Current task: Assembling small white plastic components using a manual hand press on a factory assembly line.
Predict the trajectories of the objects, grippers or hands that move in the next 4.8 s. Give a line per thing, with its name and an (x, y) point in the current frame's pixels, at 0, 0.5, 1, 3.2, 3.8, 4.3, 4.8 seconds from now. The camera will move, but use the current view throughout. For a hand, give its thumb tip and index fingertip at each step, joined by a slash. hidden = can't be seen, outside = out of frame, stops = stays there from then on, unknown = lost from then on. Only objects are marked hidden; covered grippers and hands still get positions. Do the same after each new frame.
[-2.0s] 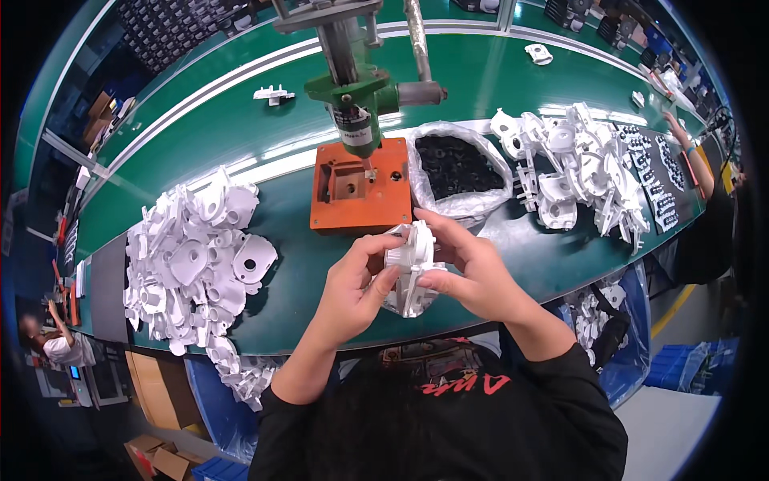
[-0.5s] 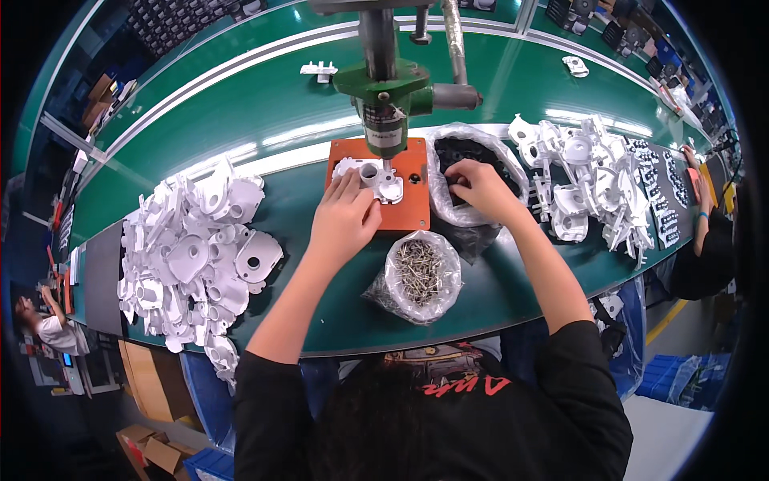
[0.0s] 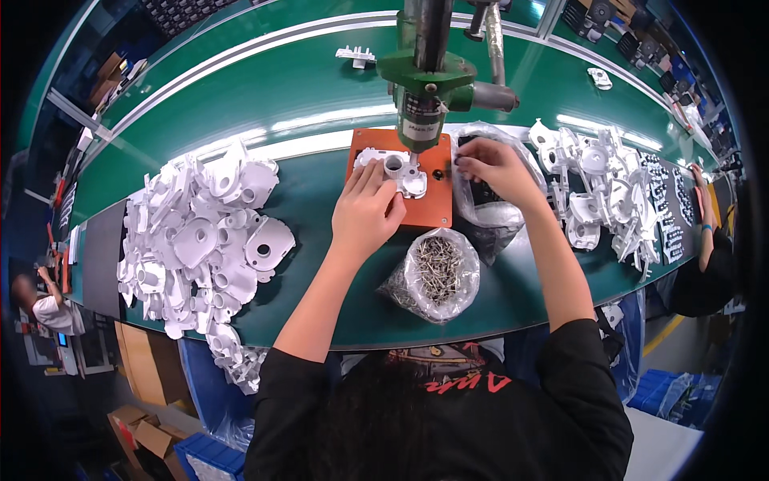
metal press lever with red knob: (495, 42) (495, 42) (495, 42) (495, 42) (495, 42) (479, 40) (529, 168)
white plastic housing assembly: (395, 172) (396, 171) (397, 172) (397, 172) (399, 172) (373, 179) (386, 174)
small black plastic cap: (458, 158) (418, 165) stops
left hand: (395, 193)/(387, 188) (396, 192)/(389, 188) (396, 192)/(390, 185) (396, 192)/(390, 185) (397, 192)/(391, 184) (394, 193)/(387, 188) (379, 197)/(371, 193)
right hand: (461, 164)/(456, 155) (424, 163)/(420, 150) (417, 164)/(421, 164) (420, 166)/(420, 158) (432, 189)/(419, 170) outside (522, 364)/(549, 320)

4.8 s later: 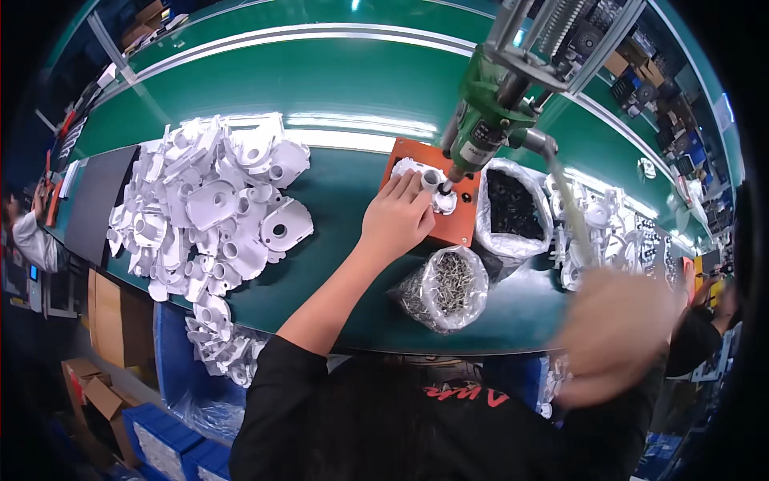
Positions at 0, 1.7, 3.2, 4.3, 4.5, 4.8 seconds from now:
metal press lever with red knob: (570, 210) (565, 97) stops
white plastic housing assembly: (428, 185) (595, 145) stops
white plastic housing with socket: (286, 225) (303, 216) (505, 282) (469, 195) (464, 190) (464, 190)
white plastic cover plate: hidden (585, 265) (504, 278) (458, 199) stops
left hand: (418, 204)/(412, 198) (298, 214)/(292, 188) (433, 276)/(453, 247) (421, 197)/(426, 191) stops
right hand: (523, 377)/(548, 345) (592, 267)/(595, 254) (497, 288)/(490, 266) (505, 187)/(507, 185) (506, 183)/(509, 181) (508, 191)/(513, 184)

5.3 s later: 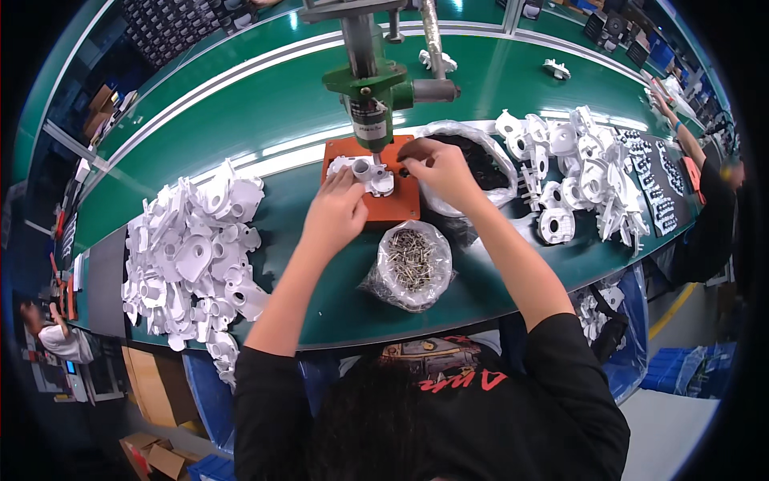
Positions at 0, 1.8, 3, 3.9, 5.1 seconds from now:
small black plastic cap: (401, 160) (380, 171) stops
right hand: (410, 162)/(402, 153) (425, 260)/(426, 257) (411, 199)/(414, 198) (389, 163)/(392, 164) unknown

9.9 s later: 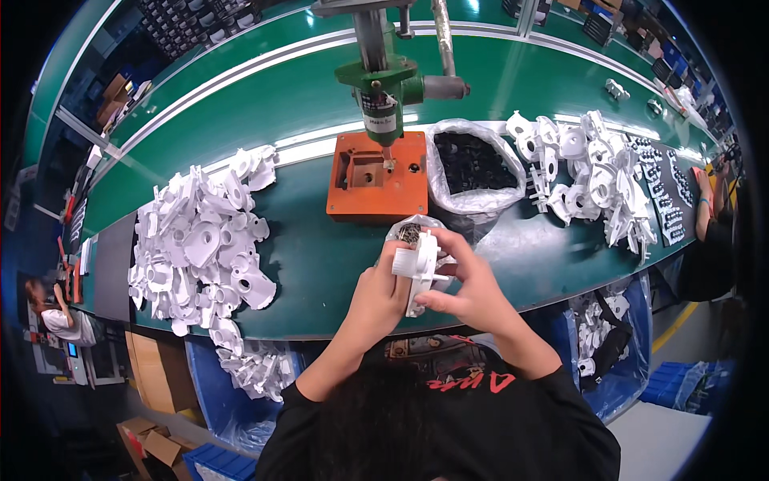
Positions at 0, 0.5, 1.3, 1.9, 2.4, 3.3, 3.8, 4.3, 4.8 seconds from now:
white plastic housing with socket: (408, 265) (442, 251) (375, 177) (379, 165) (376, 168) (370, 167) stops
white plastic cover plate: (425, 272) (447, 263) (384, 184) (390, 174) (388, 181) stops
left hand: (409, 265)/(407, 246) (425, 282)/(420, 271) (364, 196)/(361, 184) (375, 182)/(369, 173) (377, 190)/(369, 185) stops
right hand: (416, 299)/(425, 227) (418, 288)/(448, 234) (447, 153)/(455, 141) (453, 148)/(448, 136) (404, 161)/(404, 153) (417, 215)/(414, 208) (423, 248)/(421, 240) stops

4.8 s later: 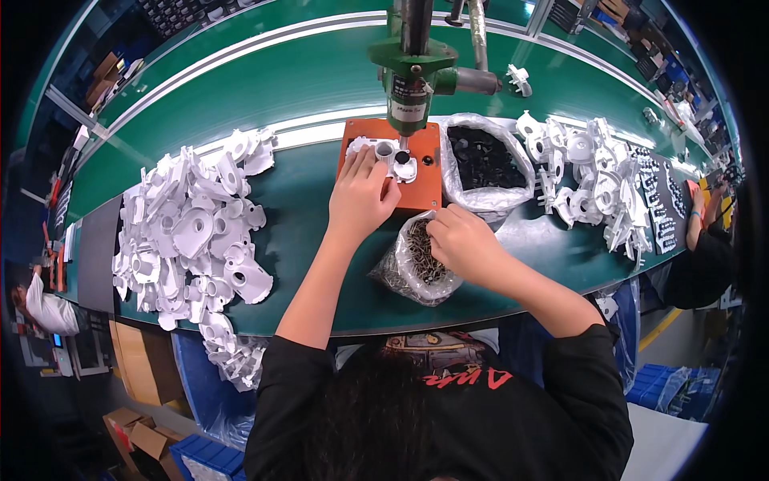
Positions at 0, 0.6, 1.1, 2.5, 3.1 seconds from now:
metal press lever with red knob: (478, 34) (478, 34) (478, 34) (478, 34) (470, 10)
white plastic housing with socket: (384, 156) (386, 157) (386, 158) (384, 158) (369, 159)
right hand: (435, 243)/(435, 234) (410, 151)/(411, 145) (412, 151)/(414, 146) (461, 132)/(456, 114) outside

